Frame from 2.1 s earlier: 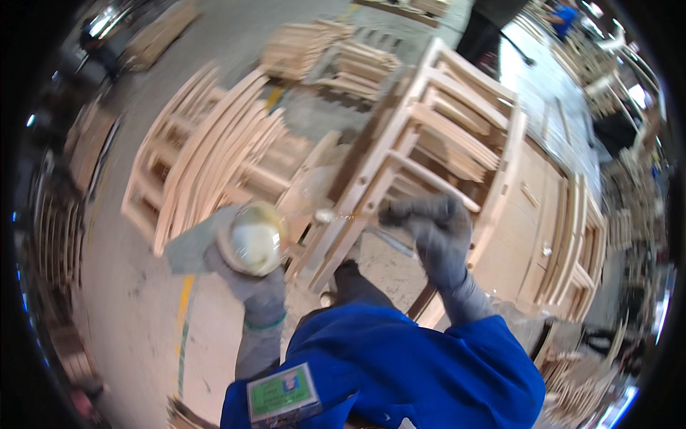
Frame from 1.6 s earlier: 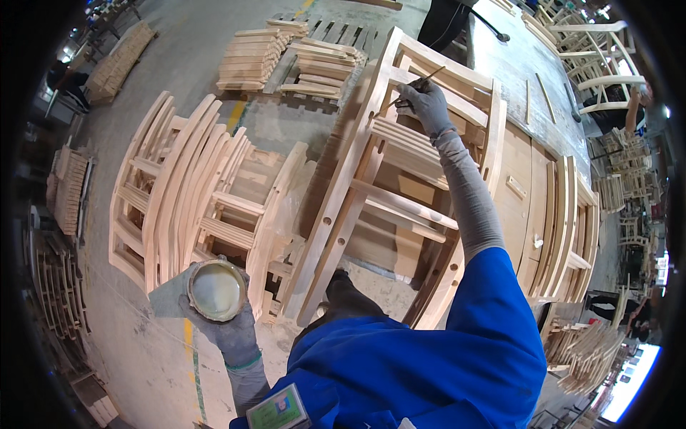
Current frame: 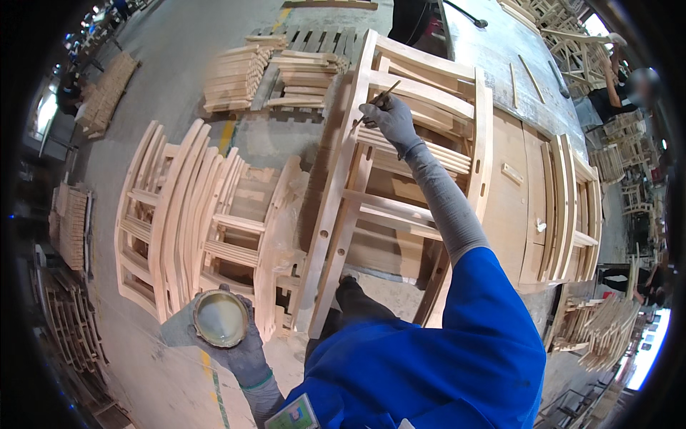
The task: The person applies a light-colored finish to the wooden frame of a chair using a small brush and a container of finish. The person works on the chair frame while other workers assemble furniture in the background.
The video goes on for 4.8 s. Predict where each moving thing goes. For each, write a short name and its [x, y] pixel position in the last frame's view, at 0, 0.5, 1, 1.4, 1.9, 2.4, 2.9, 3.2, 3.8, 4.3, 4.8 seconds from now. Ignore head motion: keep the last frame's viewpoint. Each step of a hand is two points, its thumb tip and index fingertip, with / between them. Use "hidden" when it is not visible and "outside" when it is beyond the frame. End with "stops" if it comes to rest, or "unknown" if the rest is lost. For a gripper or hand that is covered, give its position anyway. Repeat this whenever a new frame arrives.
round white container of finish: [221, 317] [255, 306] [279, 326] [305, 306] [265, 283] [257, 280] [253, 282] [250, 287] [272, 339] [345, 371] [503, 371]
small thin brush: [377, 102] [380, 197] [373, 380] [403, 370] [513, 161] [488, 144] [489, 144] [477, 163] [507, 318] [509, 391] [547, 407]
left hand: [194, 326]/[199, 296] [247, 318]/[225, 286] [243, 350]/[248, 312] [282, 339]/[252, 294] [274, 293]/[233, 278] [232, 290]/[235, 265] [227, 291]/[234, 262] [246, 292]/[224, 274] [240, 349]/[247, 319] [318, 378]/[338, 354] [502, 370]/[514, 356]
right hand: [365, 108]/[369, 107] [385, 245]/[390, 226] [383, 397]/[386, 392] [401, 383]/[407, 368] [509, 153]/[510, 157] [479, 148]/[486, 146] [479, 145]/[486, 146] [480, 164]/[481, 162] [508, 314]/[506, 310] [512, 390]/[513, 384] [549, 406]/[551, 404]

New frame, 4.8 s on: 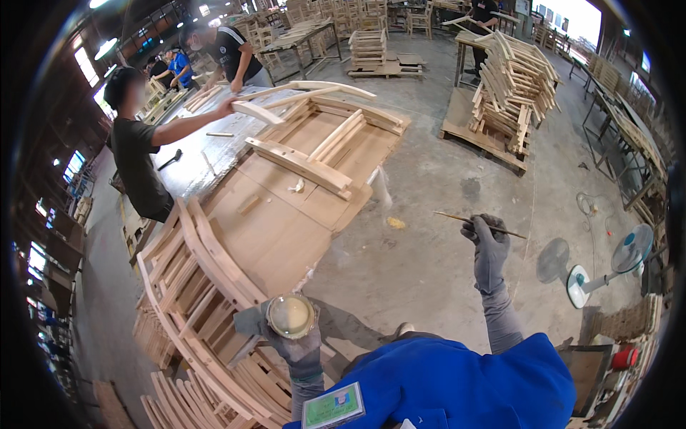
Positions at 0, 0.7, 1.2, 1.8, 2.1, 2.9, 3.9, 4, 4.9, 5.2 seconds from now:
round white container of finish: [290, 316] [350, 184] [310, 141] [317, 103] [301, 109] [284, 166] [281, 195] [281, 192] [311, 112] [322, 106]
small thin brush: [480, 224] [455, 145] [394, 101] [338, 76] [335, 86] [286, 122] [283, 138] [283, 139] [337, 91] [349, 85]
left hand: [262, 323]/[272, 301] [325, 182]/[345, 172] [291, 143]/[303, 136] [301, 105]/[306, 105] [295, 111]/[289, 115] [275, 175]/[274, 172] [271, 205]/[271, 203] [271, 200]/[271, 201] [316, 110]/[301, 120] [311, 111]/[306, 114]
right hand: [479, 221]/[479, 216] [457, 142]/[456, 139] [395, 100]/[395, 98] [331, 83]/[330, 79] [340, 89]/[332, 84] [286, 119]/[285, 121] [278, 144]/[285, 142] [279, 145]/[285, 143] [344, 86]/[340, 85] [353, 84]/[350, 87]

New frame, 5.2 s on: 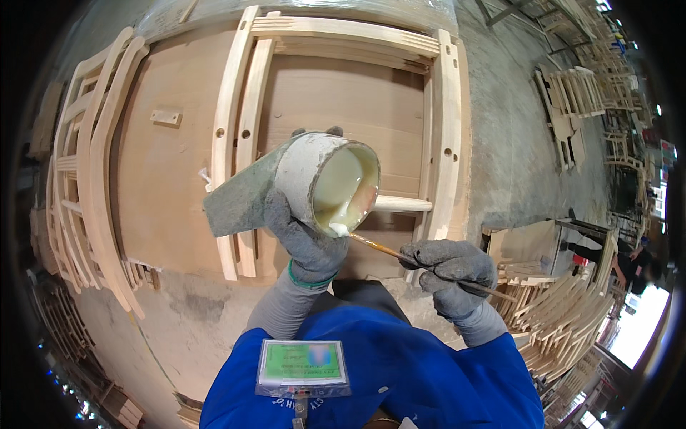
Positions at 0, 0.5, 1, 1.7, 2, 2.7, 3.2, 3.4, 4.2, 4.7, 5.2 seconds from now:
round white container of finish: [329, 183] [330, 178] [332, 183] [367, 188] [336, 173] [343, 163] [330, 171] [327, 177] [328, 176] [328, 175] [329, 166]
small thin brush: [427, 267] [494, 150] [480, 153] [466, 203] [434, 260] [429, 225] [494, 39] [482, 37] [472, 36] [475, 34] [480, 69]
left hand: [263, 193]/[283, 146] [292, 177]/[314, 159] [294, 181]/[316, 164] [369, 204]/[333, 159] [291, 188]/[307, 152] [352, 188]/[301, 158] [292, 162]/[320, 150] [289, 164]/[322, 153] [294, 164]/[325, 152] [292, 161]/[326, 153] [292, 158]/[314, 143]
right hand: [424, 288]/[417, 274] [486, 144]/[485, 145] [467, 150]/[469, 151] [441, 203]/[445, 190] [432, 272]/[434, 269] [441, 238]/[444, 233] [497, 32]/[493, 34] [478, 28]/[477, 32] [460, 31]/[466, 40] [464, 30]/[468, 41] [473, 73]/[471, 66]

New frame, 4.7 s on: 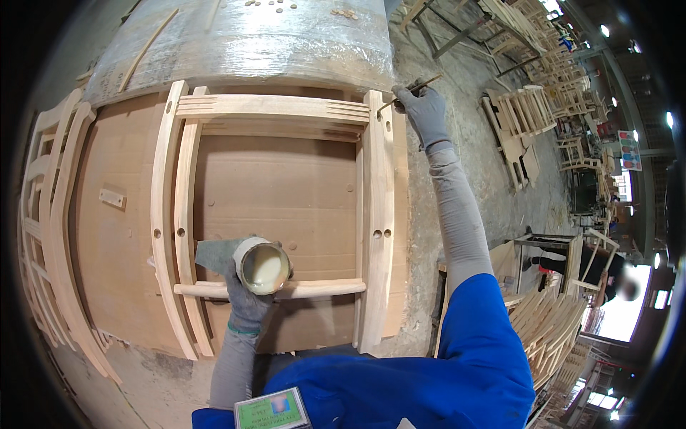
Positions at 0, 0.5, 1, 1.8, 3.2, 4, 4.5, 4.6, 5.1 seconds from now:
round white container of finish: [262, 267] [261, 262] [195, 306] [125, 302] [202, 316] [186, 316] [170, 302] [168, 300] [154, 301]
small thin brush: [409, 93] [411, 140] [278, 344] [185, 365] [177, 60] [174, 77] [144, 147] [163, 182] [392, 298]
left hand: [226, 259]/[259, 242] [225, 258]/[244, 238] [154, 312]/[167, 270] [103, 318]/[111, 274] [179, 314]/[196, 299] [162, 311]/[185, 294] [152, 293]/[172, 274] [152, 286]/[172, 266] [159, 282]/[178, 253]
right hand: [397, 91]/[403, 101] [404, 146]/[400, 138] [255, 344]/[255, 330] [191, 374]/[190, 370] [164, 68]/[178, 65] [160, 84]/[176, 80] [146, 153]/[137, 147] [158, 182]/[148, 169] [346, 306]/[387, 287]

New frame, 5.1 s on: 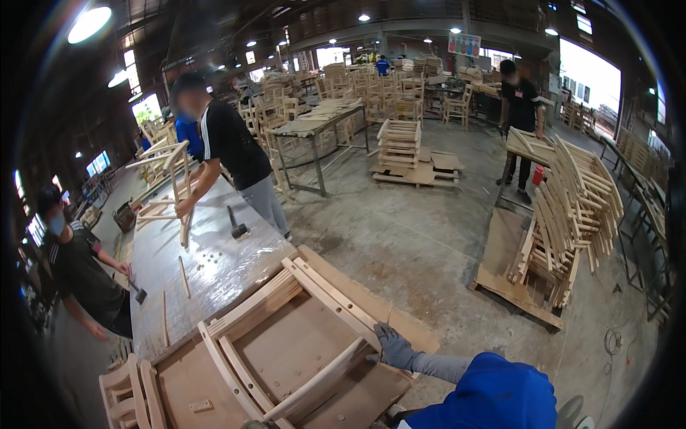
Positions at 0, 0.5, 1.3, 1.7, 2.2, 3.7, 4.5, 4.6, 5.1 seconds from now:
round white container of finish: [255, 426] outside outside outside outside outside stops
left hand: [251, 407]/[256, 393] outside/[253, 427] outside outside outside outside outside stops

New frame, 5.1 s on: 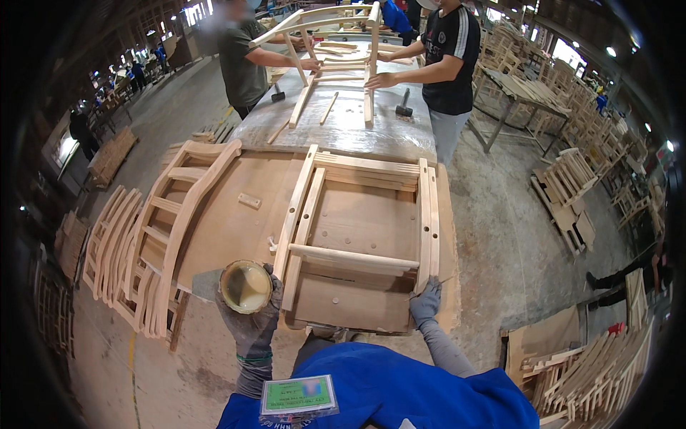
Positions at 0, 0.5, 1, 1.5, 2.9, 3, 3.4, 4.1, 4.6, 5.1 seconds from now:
round white container of finish: [245, 286] [246, 287] [241, 288] [242, 289] [254, 283] [254, 284] [253, 286] [254, 290] [261, 288] [264, 283]
left hand: [221, 284]/[239, 265] [231, 284]/[239, 266] [215, 287]/[240, 265] [220, 287]/[240, 266] [227, 277]/[254, 262] [227, 278]/[252, 263] [237, 282]/[250, 266] [229, 288]/[248, 272] [233, 285]/[256, 268] [236, 280]/[259, 264]

